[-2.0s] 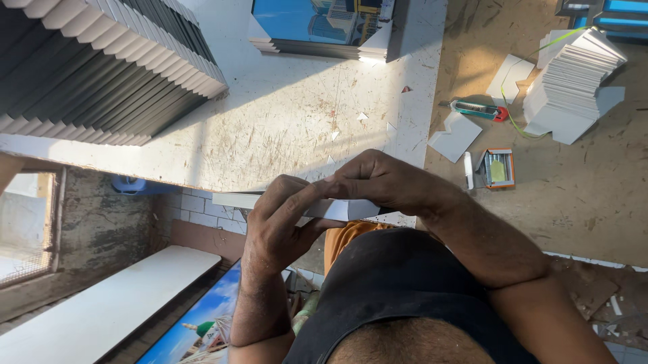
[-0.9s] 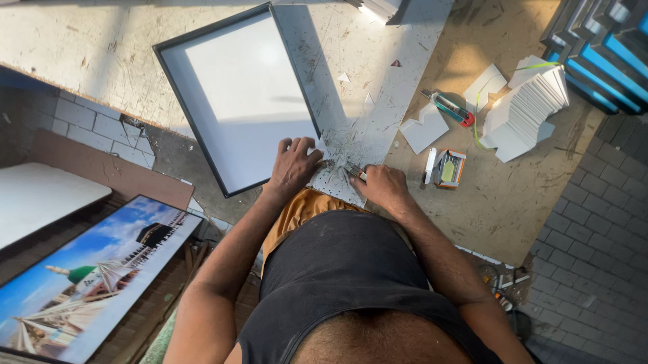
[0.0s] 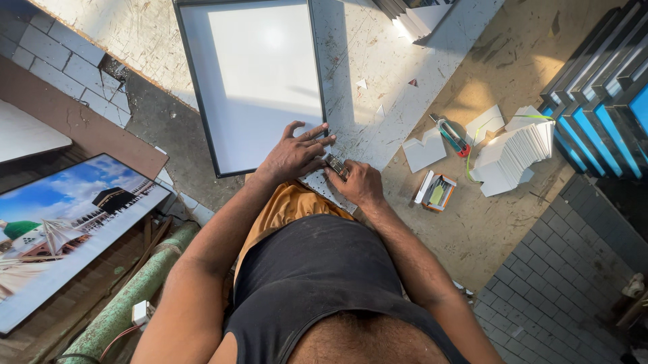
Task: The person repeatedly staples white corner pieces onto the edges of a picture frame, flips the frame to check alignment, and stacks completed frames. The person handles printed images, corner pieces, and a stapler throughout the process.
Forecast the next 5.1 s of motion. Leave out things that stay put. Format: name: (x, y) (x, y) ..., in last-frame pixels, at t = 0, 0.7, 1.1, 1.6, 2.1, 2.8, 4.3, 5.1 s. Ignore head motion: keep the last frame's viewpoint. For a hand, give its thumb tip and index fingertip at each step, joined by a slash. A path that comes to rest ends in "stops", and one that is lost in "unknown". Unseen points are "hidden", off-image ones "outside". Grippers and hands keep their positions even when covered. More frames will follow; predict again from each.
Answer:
black picture frame with green-domed mosque print: (253, 83) (257, 88) (255, 101) (287, 165) (255, 153) (245, 152) (260, 101) (262, 100)
metal stapler: (337, 167) (374, 187) (368, 225) (368, 225) (368, 225) (368, 225) (367, 206) (354, 175)
white cardboard corner piece: (322, 150) (324, 156) (371, 155) (413, 199) hidden hidden (344, 56) (345, 54)
white cardboard corner piece: (424, 150) (424, 150) (421, 157) (479, 158) (415, 197) (371, 206) (343, 158) (342, 157)
left hand: (327, 167)/(319, 160) (222, 167)/(228, 166) (202, 174)/(207, 161) (283, 180)/(282, 144) (378, 224)/(388, 156) (355, 226)/(355, 205) (342, 168)/(338, 161) (340, 174)/(338, 162)
right hand: (328, 172)/(343, 177) (362, 181)/(381, 188) (410, 169)/(419, 167) (491, 176)/(493, 173) (444, 222)/(473, 214) (395, 238)/(423, 222) (363, 216)/(375, 212) (343, 180)/(358, 189)

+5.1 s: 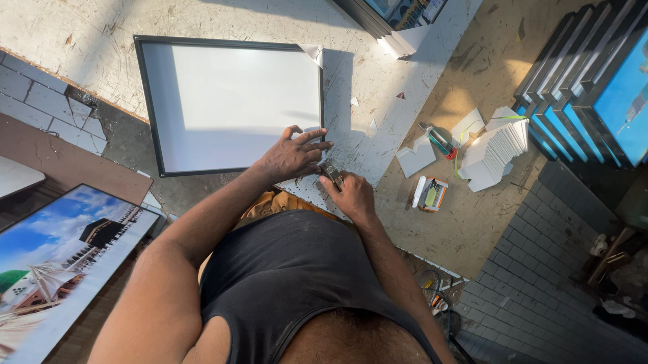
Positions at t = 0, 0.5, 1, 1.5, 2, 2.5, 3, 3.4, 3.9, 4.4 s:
black picture frame with green-domed mosque print: (231, 106) (232, 108) (223, 105) (225, 163) (214, 152) (214, 159) (230, 142) (240, 130) (253, 130) (180, 122)
metal stapler: (332, 176) (336, 183) (350, 209) stops
white cardboard corner piece: (318, 159) (318, 159) (314, 159) (380, 148) (376, 162) (370, 182) (378, 167) (394, 161) (393, 168) hidden
white cardboard corner piece: (416, 157) (416, 157) (426, 155) (417, 156) (456, 135) (392, 148) (395, 149) (392, 144) (423, 131) hidden
left hand: (318, 175)/(314, 163) (303, 177)/(308, 154) (164, 158)/(164, 160) (199, 201)/(197, 171) (293, 173)/(300, 137) (247, 180)/(242, 146) (228, 149)/(215, 118) (220, 131)/(205, 100) (256, 141)/(252, 102) (331, 181)/(322, 110)
right hand: (321, 181)/(337, 188) (327, 191)/(343, 194) (392, 168)/(410, 168) (414, 164)/(417, 164) (448, 154)/(450, 153) (382, 159)/(390, 157) (380, 159)/(391, 152) (370, 158)/(385, 146) (405, 153)/(411, 150) (367, 164)/(397, 151)

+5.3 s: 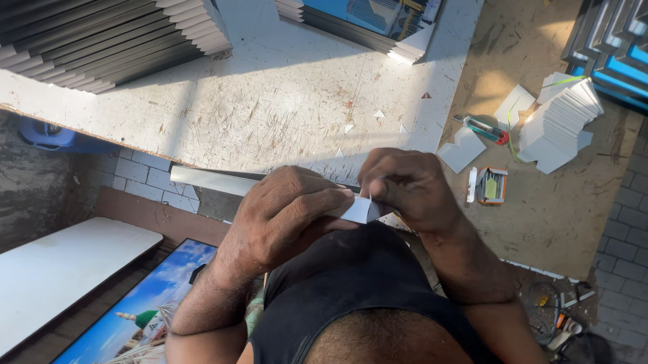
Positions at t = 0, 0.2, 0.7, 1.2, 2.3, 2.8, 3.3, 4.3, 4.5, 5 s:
black picture frame with green-domed mosque print: (243, 187) (256, 178) (264, 145) (274, 144) (280, 144) (279, 142) (272, 147) (278, 189) (242, 184) (230, 195)
metal stapler: hidden hidden (392, 198) (383, 202) (361, 195) (374, 200) (398, 216) stops
white cardboard corner piece: hidden hidden (238, 107) (207, 107) (213, 107) (215, 104) (211, 101) (154, 184) (154, 186) (151, 195)
white cardboard corner piece: hidden hidden (327, 91) (290, 68) (301, 70) (301, 66) (301, 68) hidden hidden hidden
white cardboard corner piece: (358, 208) (365, 210) (334, 164) (347, 179) hidden (351, 184) (352, 185) (394, 192) hidden hidden
white cardboard corner piece: (461, 150) (461, 150) (461, 150) (461, 150) (461, 150) (461, 150) (464, 159) (450, 142) (426, 176) (318, 199)
left hand: (353, 229)/(346, 195) (358, 230)/(361, 182) (329, 186)/(324, 168) (349, 191)/(343, 188) (356, 198)/(347, 193) (324, 208)/(317, 200) (265, 224)/(263, 220) (306, 200)/(291, 174) (347, 193)/(338, 160) (343, 193)/(325, 162)
right hand: (368, 191)/(361, 195) (356, 178)/(355, 199) (381, 200)/(399, 187) (381, 214)/(399, 212) (357, 201)/(376, 201) (368, 210)/(389, 206) (448, 173)/(464, 164) (491, 154)/(485, 150) (459, 190)/(470, 174) (388, 189)/(402, 174)

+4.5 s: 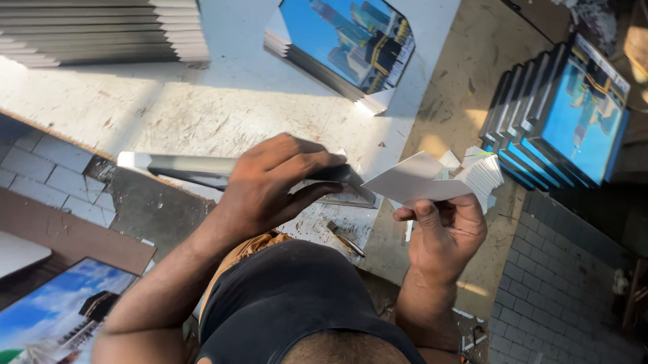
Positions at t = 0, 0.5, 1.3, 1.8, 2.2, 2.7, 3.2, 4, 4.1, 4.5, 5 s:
black picture frame with green-domed mosque print: (231, 174) (206, 187) (339, 151) (384, 116) (258, 145) (246, 151) (244, 150) (283, 142) (294, 140) (359, 140) (344, 144)
metal stapler: (346, 240) (346, 240) (346, 240) (346, 240) (331, 220) (331, 214) (326, 209) (334, 213) (334, 211) (326, 185) (365, 201)
white cardboard corner piece: (132, 160) (119, 172) (229, 131) (337, 108) (186, 199) (185, 207) (181, 205) (227, 199) hidden hidden hidden
white cardboard corner piece: hidden hidden hidden hidden (179, 103) (171, 110) (170, 107) (218, 108) (232, 107) hidden hidden
white cardboard corner piece: hidden hidden hidden (409, 122) (322, 99) (309, 105) (308, 106) (356, 104) (363, 107) hidden hidden
white cardboard corner piece: (415, 182) (319, 193) (420, 180) (364, 125) (329, 181) (319, 189) (317, 193) hidden hidden hidden (350, 178)
left hand: (333, 196)/(333, 163) (331, 194)/(324, 162) (328, 221)/(330, 172) (303, 161)/(293, 135) (314, 199)/(310, 192) (313, 212)/(312, 193) (314, 213)/(309, 200) (326, 210)/(330, 193) (321, 209)/(326, 192) (321, 187)/(330, 168) (298, 175)/(296, 166)
right hand: (422, 204)/(430, 193) (363, 198)/(378, 186) (341, 178)/(332, 194) (359, 164)/(364, 168) (326, 231)/(342, 229) (327, 223)/(342, 226) (320, 218)/(335, 224) (328, 219)/(340, 221) (326, 217)/(338, 220) (324, 196)/(334, 200) (359, 202)/(375, 203)

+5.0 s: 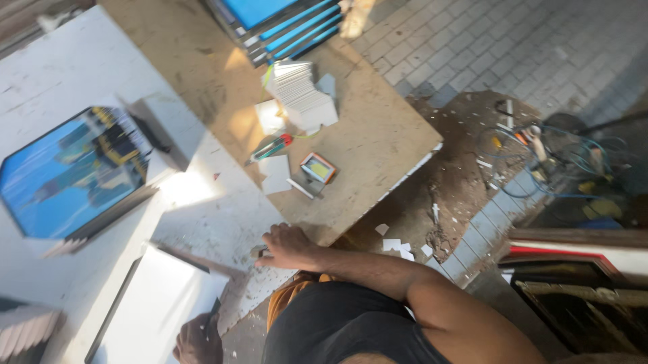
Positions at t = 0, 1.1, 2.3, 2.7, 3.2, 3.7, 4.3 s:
black picture frame with green-domed mosque print: (157, 308) outside outside (3, 205) stops
metal stapler: (263, 254) (233, 279) stops
white cardboard corner piece: hidden (84, 323) (78, 211) (79, 197) stops
white cardboard corner piece: hidden (82, 197) (49, 146) (52, 121) stops
white cardboard corner piece: (215, 286) outside outside outside stops
left hand: (213, 313)/(203, 313) outside/(65, 356) (77, 275)/(62, 282) (115, 294)/(84, 292) (177, 332)/(147, 324) (221, 337)/(186, 331) (233, 339)/(190, 326)
right hand: (258, 265)/(271, 241) (211, 230)/(212, 227) (187, 204)/(193, 188) (196, 210)/(198, 194) (231, 214)/(232, 202) (220, 71)/(225, 71) (215, 51)/(217, 54)

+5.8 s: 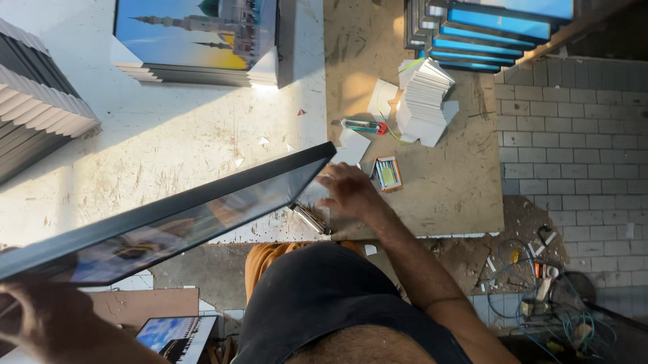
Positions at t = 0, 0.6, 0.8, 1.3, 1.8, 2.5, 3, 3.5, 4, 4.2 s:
black picture frame with blue clock tower print: (172, 217) (173, 214) (180, 209) (169, 212) (148, 231) (188, 223) (212, 210) (188, 203) (183, 205) (190, 208)
metal stapler: (310, 218) (310, 218) (310, 218) (310, 218) (310, 218) (310, 218) (310, 218) (307, 203) (317, 207) (303, 212)
white cardboard corner piece: (350, 148) (344, 150) (345, 144) (314, 115) (208, 201) (217, 208) (254, 200) (255, 204) (266, 208) (272, 212)
left hand: (11, 262)/(3, 260) (91, 251)/(66, 236) (109, 239)/(82, 221) (159, 219)/(127, 200) (226, 213)/(182, 177) (227, 221)/(196, 210) (245, 216)/(228, 194) (267, 218)/(256, 209) (282, 218)/(275, 214) (288, 219)/(278, 219)
right hand: (320, 201)/(323, 180) (345, 155)/(350, 155) (342, 159)/(351, 158) (343, 121)/(349, 122) (258, 188)/(265, 165) (243, 218)/(238, 191) (241, 173)/(259, 189) (307, 215)/(318, 207) (313, 219)/(334, 210) (303, 225)/(322, 212)

